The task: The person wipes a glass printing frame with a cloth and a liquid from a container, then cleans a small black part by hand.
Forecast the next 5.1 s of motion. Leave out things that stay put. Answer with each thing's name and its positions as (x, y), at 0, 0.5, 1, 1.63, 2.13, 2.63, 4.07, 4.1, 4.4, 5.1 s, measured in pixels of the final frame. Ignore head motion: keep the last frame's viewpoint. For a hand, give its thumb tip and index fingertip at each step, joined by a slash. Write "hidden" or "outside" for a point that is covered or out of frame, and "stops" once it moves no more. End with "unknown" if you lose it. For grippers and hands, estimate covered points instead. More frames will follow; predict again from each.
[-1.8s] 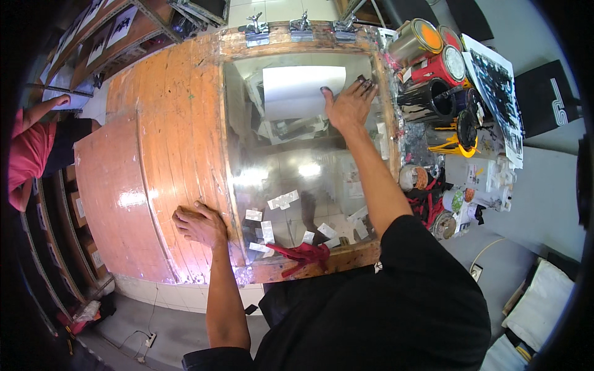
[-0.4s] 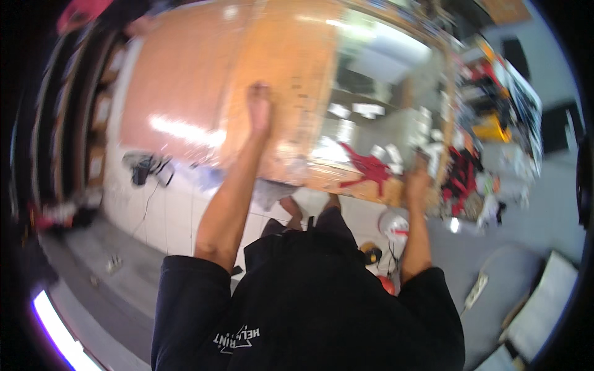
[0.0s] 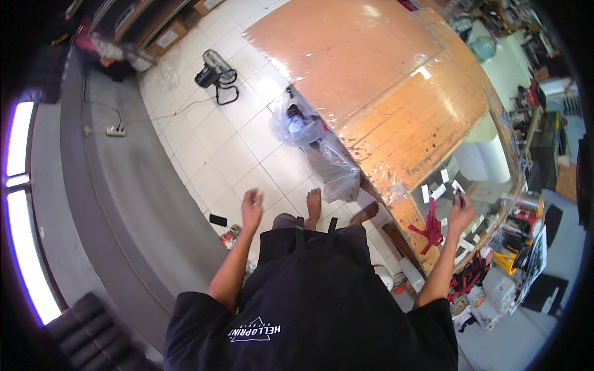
red cloth rag: (432, 230) (432, 230) (431, 227) (437, 207) (462, 205) (477, 165) (508, 180) (508, 180) (475, 121) (493, 148)
left hand: (260, 195)/(258, 191) (256, 213)/(254, 215) (230, 147)/(223, 140) (395, 125)/(387, 108) (399, 121)/(383, 108) (399, 122)/(380, 109) (393, 126)/(378, 113) (395, 127)/(379, 113) (404, 128)/(387, 115) (410, 125)/(394, 112)
right hand: (454, 198)/(455, 193) (292, 123)/(289, 110) (419, 233)/(433, 228) (421, 205)/(433, 200) (442, 212)/(458, 204) (470, 166)/(484, 162) (502, 176)/(512, 188) (502, 175)/(511, 187) (470, 126)/(483, 117) (483, 148)/(487, 147)

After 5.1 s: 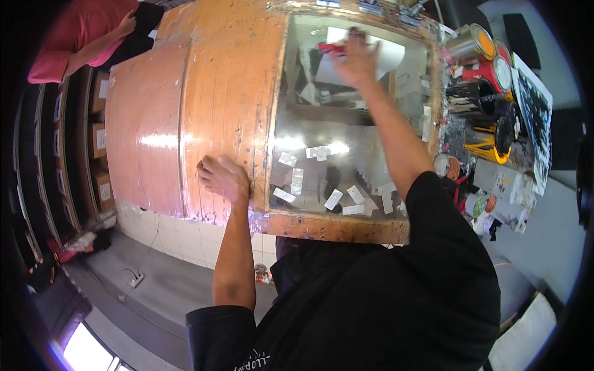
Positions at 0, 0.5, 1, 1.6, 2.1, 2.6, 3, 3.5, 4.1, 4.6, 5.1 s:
red cloth rag: (334, 48) (374, 134) (290, 112) (337, 89) (404, 82) (299, 61) (290, 69) (359, 148) (314, 140) (277, 110) (483, 191)
left hand: (222, 160)/(208, 161) (219, 161)/(205, 164) (218, 162)/(202, 165) (224, 170)/(208, 174) (223, 165)/(206, 168) (223, 167)/(207, 170) (223, 164)/(208, 167) (220, 161)/(205, 164) (220, 164)/(205, 167) (217, 165)/(203, 168) (210, 157)/(198, 159)
right hand: (327, 61)/(334, 49) (368, 151)/(386, 126) (296, 117)/(303, 99) (339, 95)/(349, 64) (396, 91)/(403, 79) (300, 69)/(310, 47) (287, 87)/(294, 60) (355, 170)/(376, 143) (316, 135)/(322, 109) (284, 114)/(284, 105) (482, 183)/(486, 189)

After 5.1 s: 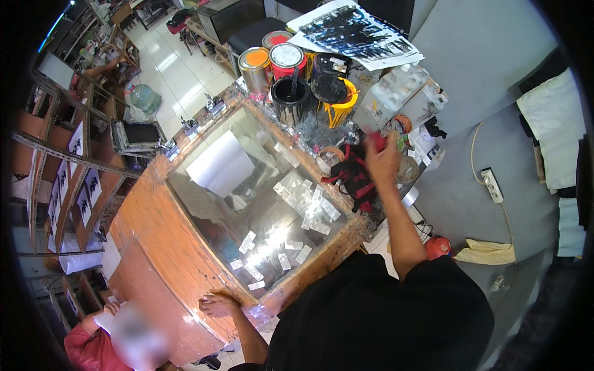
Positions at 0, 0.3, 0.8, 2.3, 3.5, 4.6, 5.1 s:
red cloth rag: (375, 142) (394, 104) (393, 168) (355, 66) (263, 346) (335, 186) (286, 189)
small translucent plastic bottle: (394, 107) (403, 102) (374, 156) (248, 247) (248, 247) (248, 231) (266, 229)
left hand: (204, 294)/(199, 300) (201, 278)/(193, 287) (360, 216)/(329, 194) (284, 263)/(244, 267) (350, 355)/(358, 354) (264, 238)/(238, 236) (273, 251)/(238, 230)
right hand: (366, 139)/(377, 137) (390, 106)/(400, 106) (381, 161)/(395, 161) (348, 74)/(350, 67) (249, 345)/(252, 345) (337, 183)/(334, 171) (290, 191)/(280, 176)

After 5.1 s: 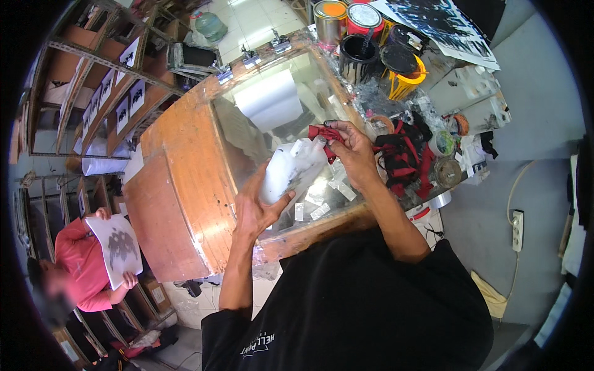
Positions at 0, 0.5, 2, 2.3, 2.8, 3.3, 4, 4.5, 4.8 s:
red cloth rag: (326, 138) (331, 153) (338, 159) (337, 161) (337, 159) (335, 148) (390, 144) (421, 196) (415, 174)
small translucent plastic bottle: (292, 169) (291, 170) (297, 169) (296, 171) (294, 171) (298, 168) (309, 120) (376, 84) (384, 85)
left hand: (292, 194)/(265, 163) (283, 197)/(264, 162) (284, 196)/(269, 159) (286, 197)/(272, 160) (286, 197)/(269, 161) (286, 191)/(271, 160) (326, 143)/(289, 123) (385, 105)/(344, 93) (391, 111)/(351, 94)
right hand: (330, 142)/(324, 124) (340, 145)/(326, 137) (341, 150)/(329, 140) (345, 147)/(330, 141) (345, 146)/(331, 137) (339, 143)/(332, 129) (395, 138)/(394, 128) (429, 192)/(427, 178) (427, 170)/(422, 155)

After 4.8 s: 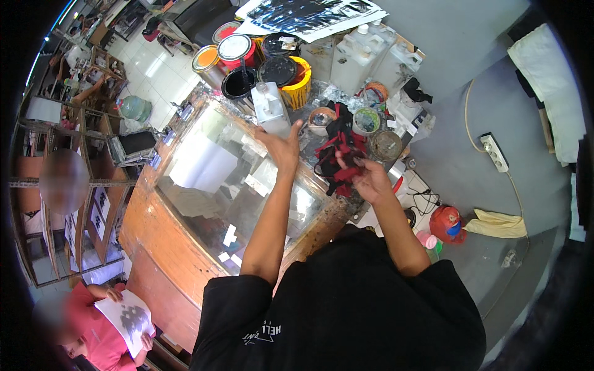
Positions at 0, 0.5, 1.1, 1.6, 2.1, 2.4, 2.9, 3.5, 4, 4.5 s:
red cloth rag: (348, 169) (304, 154) (315, 136) (324, 120) (314, 110) (307, 103) (292, 119) hidden hidden (264, 138)
left hand: (299, 122)/(258, 126) (278, 134)/(301, 128) (313, 109)/(297, 96) (318, 116)/(307, 99) (328, 107)/(325, 94) (317, 104)/(316, 96) (291, 111)/(302, 106) (276, 113)/(283, 103) (270, 119)/(278, 113) (273, 132)/(282, 132)
right hand: (357, 160)/(348, 147) (292, 160)/(289, 151) (311, 113)/(308, 115) (317, 125)/(309, 117) (368, 103)/(314, 98) (366, 104)/(317, 98) (298, 122)/(321, 94) (297, 137)/(286, 122) (319, 143)/(282, 134) (291, 171)/(273, 143)

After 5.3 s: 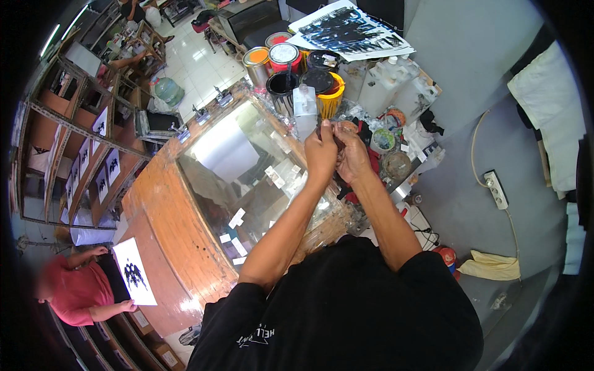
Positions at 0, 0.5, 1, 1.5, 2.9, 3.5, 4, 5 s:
red cloth rag: (332, 136) (327, 137) (322, 139) (330, 145) (337, 140) (322, 137) (323, 140) (304, 151)
left hand: (327, 124)/(331, 126) (306, 136)/(318, 134) (329, 134)/(338, 137) (337, 149)/(335, 147) (335, 142)/(348, 139) (323, 129)/(331, 134) (325, 132)/(331, 134) (293, 133)/(307, 140)
right hand: (337, 127)/(329, 130) (327, 169)/(317, 142) (336, 161)/(333, 155) (342, 150)/(343, 137) (355, 157)/(360, 142) (343, 170)/(333, 150) (342, 175)/(337, 161) (320, 185)/(310, 173)

